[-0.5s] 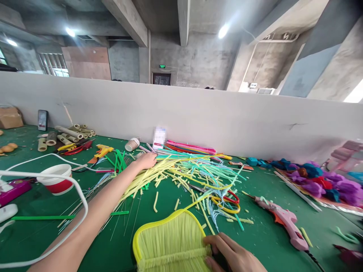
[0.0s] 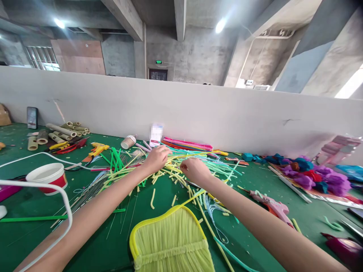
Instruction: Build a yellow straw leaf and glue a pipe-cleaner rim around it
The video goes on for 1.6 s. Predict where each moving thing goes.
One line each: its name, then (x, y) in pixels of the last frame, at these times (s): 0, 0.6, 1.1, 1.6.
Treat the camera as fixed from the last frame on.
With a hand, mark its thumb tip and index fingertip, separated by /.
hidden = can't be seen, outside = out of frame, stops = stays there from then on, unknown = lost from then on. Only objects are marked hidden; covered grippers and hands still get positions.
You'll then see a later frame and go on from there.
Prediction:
thin light-blue wire: hidden hidden (187, 143) (238, 141)
left hand: (165, 156)/(172, 151) (162, 167)/(165, 161) (166, 165)/(165, 160) (211, 170)/(211, 179)
right hand: (184, 168)/(183, 172) (170, 162)/(173, 158) (207, 125)/(206, 129) (276, 110)/(269, 129)

